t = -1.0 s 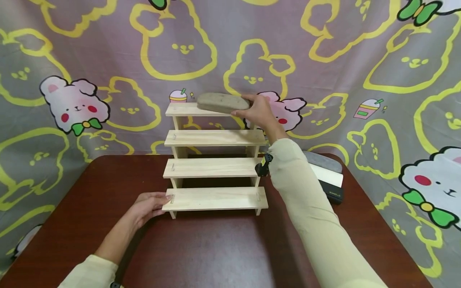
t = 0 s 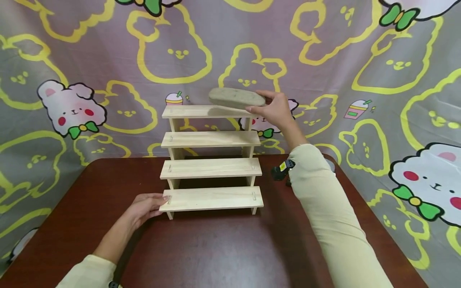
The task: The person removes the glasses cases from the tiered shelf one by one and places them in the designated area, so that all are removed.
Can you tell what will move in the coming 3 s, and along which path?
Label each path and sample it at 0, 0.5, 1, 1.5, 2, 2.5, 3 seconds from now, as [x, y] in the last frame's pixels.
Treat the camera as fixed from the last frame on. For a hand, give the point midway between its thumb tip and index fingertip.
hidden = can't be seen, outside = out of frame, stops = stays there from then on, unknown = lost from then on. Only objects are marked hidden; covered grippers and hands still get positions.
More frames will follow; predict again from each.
olive-gray oval glasses case: [237, 98] [257, 98] [282, 106] [307, 125] [312, 152] [312, 180] [313, 201]
right hand: [250, 99] [271, 101] [298, 111] [323, 131] [328, 158] [327, 184] [327, 205]

